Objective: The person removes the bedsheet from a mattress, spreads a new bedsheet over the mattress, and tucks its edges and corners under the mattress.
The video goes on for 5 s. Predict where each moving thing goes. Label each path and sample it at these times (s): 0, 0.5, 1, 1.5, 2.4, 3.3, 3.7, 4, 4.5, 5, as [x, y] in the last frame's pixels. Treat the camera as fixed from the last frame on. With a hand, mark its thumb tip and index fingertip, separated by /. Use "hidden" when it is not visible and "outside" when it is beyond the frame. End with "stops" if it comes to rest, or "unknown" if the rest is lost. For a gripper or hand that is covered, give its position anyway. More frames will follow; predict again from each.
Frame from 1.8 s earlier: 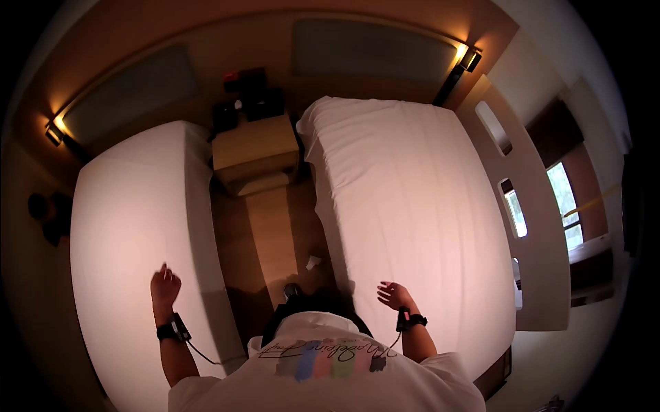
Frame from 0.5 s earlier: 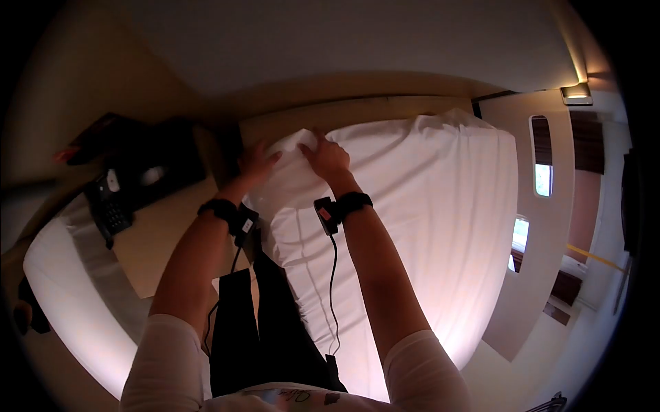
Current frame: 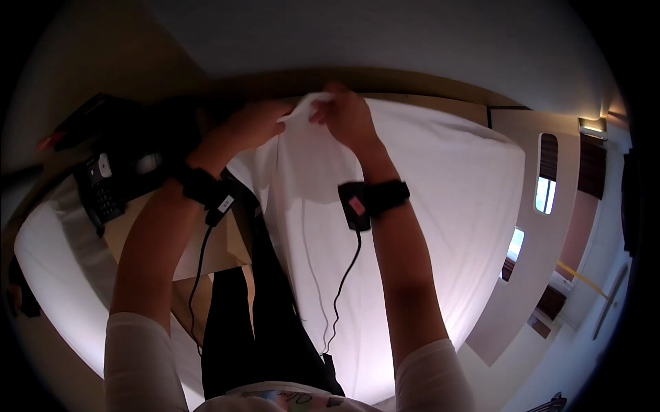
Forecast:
white flat bedsheet: [428, 216] [425, 220] [385, 233] [400, 249] [386, 245] [421, 215] [429, 215] [420, 222] [433, 201] [431, 194]
left hand: [284, 129]/[292, 113] [276, 154]/[267, 144] [273, 197]/[287, 178] [311, 255]/[305, 226] [292, 189]/[288, 152] [279, 284]/[283, 260] [275, 277]/[280, 259] [269, 275]/[274, 260] [303, 257]/[302, 246] [303, 246]/[294, 236]
right hand: [316, 107]/[318, 100] [317, 142]/[324, 135] [365, 129]/[358, 119] [374, 202]/[367, 176] [326, 123]/[323, 94] [289, 148]/[297, 142] [293, 149]/[299, 142] [287, 147]/[285, 128] [290, 184]/[281, 163] [267, 183]/[269, 175]

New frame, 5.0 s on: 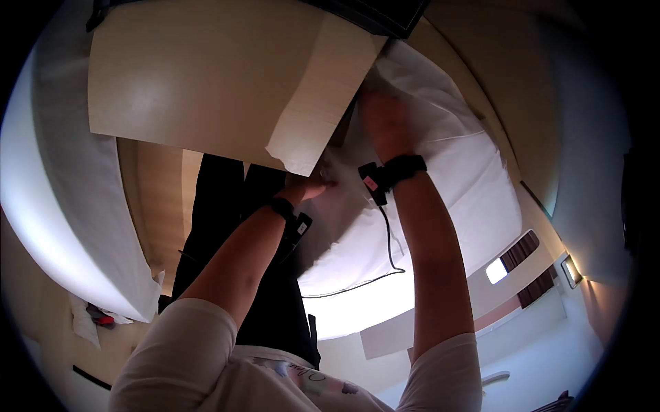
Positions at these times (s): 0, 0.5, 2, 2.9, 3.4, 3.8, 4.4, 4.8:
white flat bedsheet: [454, 206] [444, 204] [455, 196] [446, 173] [390, 231] [395, 226] [440, 223] [398, 235]
left hand: [333, 180]/[322, 160] [337, 163]/[336, 170] [311, 163]/[316, 166] [306, 135]/[306, 132] [313, 172]/[313, 166] [318, 178]/[313, 165] [319, 197]/[330, 179] [275, 224]/[273, 217]
right hand: [366, 95]/[370, 86] [365, 115]/[366, 117] [360, 91]/[366, 81] [364, 58]/[366, 53] [416, 111]/[410, 90] [381, 94]/[378, 86] [355, 182]/[356, 170] [297, 247]/[300, 244]

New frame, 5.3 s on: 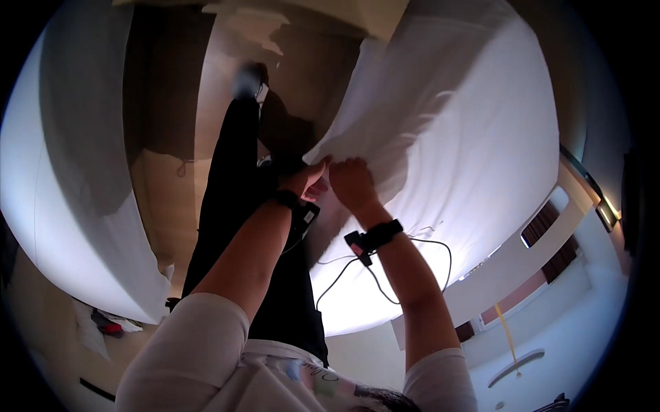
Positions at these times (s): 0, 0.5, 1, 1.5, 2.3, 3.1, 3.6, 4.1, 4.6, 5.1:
white flat bedsheet: [449, 170] [445, 179] [438, 186] [419, 204] [410, 211] [397, 235] [390, 246] [381, 250] [378, 260] [372, 263]
left hand: [329, 162]/[323, 177] [298, 142]/[300, 146] [306, 189]/[306, 192] [298, 231]/[300, 232] [258, 215]/[260, 219] [271, 276]/[273, 266] [275, 292]/[276, 289] [280, 295]/[281, 296] [270, 285]/[269, 290] [255, 292]/[253, 296]
right hand: [338, 178]/[338, 176] [327, 159]/[328, 156] [316, 189]/[319, 181] [299, 257]/[303, 254] [274, 257]/[274, 257] [282, 289]/[286, 281] [275, 296]/[279, 290] [277, 300]/[279, 293] [277, 302]/[277, 301] [260, 306]/[262, 306]

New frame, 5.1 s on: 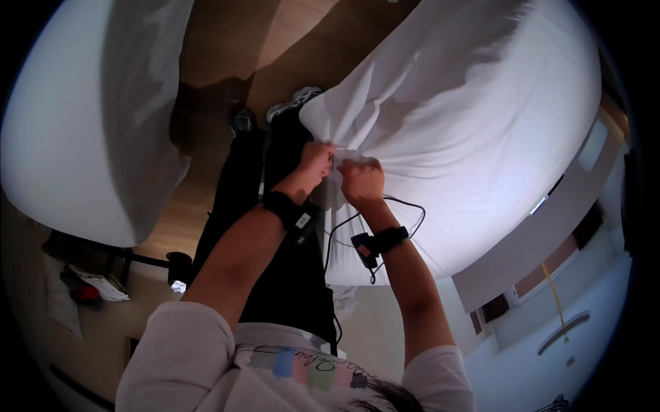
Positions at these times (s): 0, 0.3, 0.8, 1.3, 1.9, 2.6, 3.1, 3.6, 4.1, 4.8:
white flat bedsheet: [474, 144] [470, 138] [462, 171] [444, 191] [408, 205] [447, 196] [447, 196] [447, 196] [442, 202] [465, 204]
left hand: [332, 142]/[329, 150] [328, 138]/[324, 138] [309, 205]/[310, 195] [315, 234]/[310, 233] [294, 243]/[294, 238] [203, 332]/[205, 326] [279, 378]/[282, 372] [301, 329]/[303, 323] [335, 277]/[332, 271] [343, 277]/[342, 276]
right hand: [344, 167]/[347, 170] [340, 166]/[343, 161] [322, 243]/[326, 236] [312, 248]/[310, 243] [306, 281]/[304, 276] [281, 334]/[280, 330] [305, 352]/[306, 349] [290, 321]/[292, 319] [318, 324]/[317, 321] [326, 325]/[325, 322]

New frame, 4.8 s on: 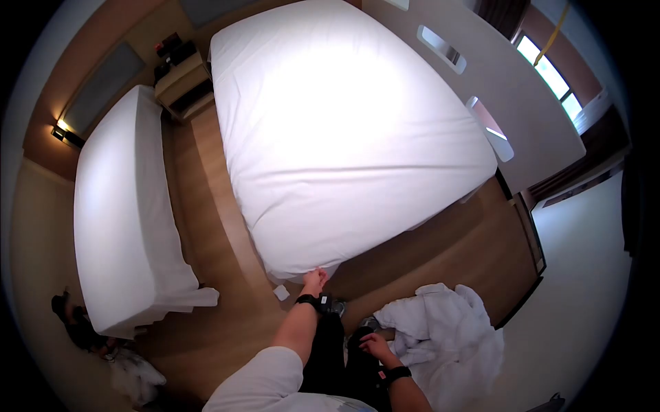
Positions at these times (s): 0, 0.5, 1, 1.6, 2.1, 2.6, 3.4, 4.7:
white flat bedsheet: [340, 134] [355, 131] [363, 119] [412, 115] [451, 117] [464, 121] [467, 126] [467, 126]
crumpled pile of white linen: [445, 340] [445, 340] [445, 340] [445, 340] [445, 340] [445, 340] [445, 340] [425, 352]
left hand: [320, 266]/[320, 268] [327, 282]/[328, 285] [370, 259]/[369, 261] [444, 220]/[440, 208] [457, 203]/[456, 202] [463, 206]/[460, 205] [473, 182]/[472, 163] [446, 206]/[461, 194]
right hand: [366, 341]/[360, 338] [429, 345]/[424, 345] [467, 271]/[462, 271] [499, 211]/[502, 205] [499, 172]/[498, 171] [512, 174]/[510, 173] [511, 220]/[510, 222] [389, 326]/[387, 330]

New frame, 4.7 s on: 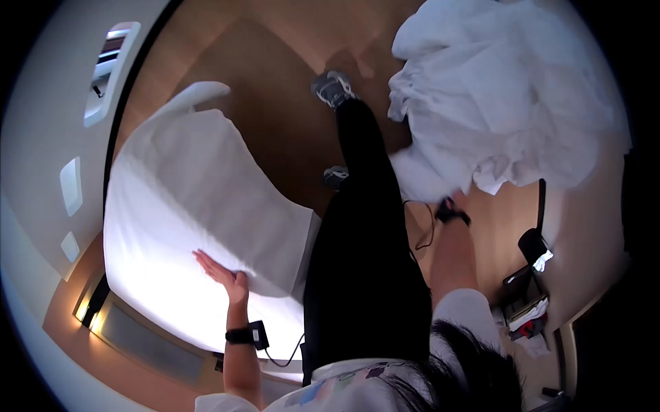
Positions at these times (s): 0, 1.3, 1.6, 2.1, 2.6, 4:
white flat bedsheet: [191, 227] [189, 228] [197, 225] [191, 231] [147, 252] [92, 206]
crumpled pile of white linen: [495, 98] [455, 98] stops
left hand: [239, 273]/[201, 251] [251, 281]/[223, 258] [260, 284]/[225, 261] [258, 285]/[224, 260] [250, 282]/[223, 256] [237, 265]/[243, 254]
right hand: [447, 196]/[453, 194] [274, 209]/[283, 189] [267, 213]/[272, 208] [281, 223]/[284, 223] [323, 141]/[326, 149] [181, 104]/[190, 102]

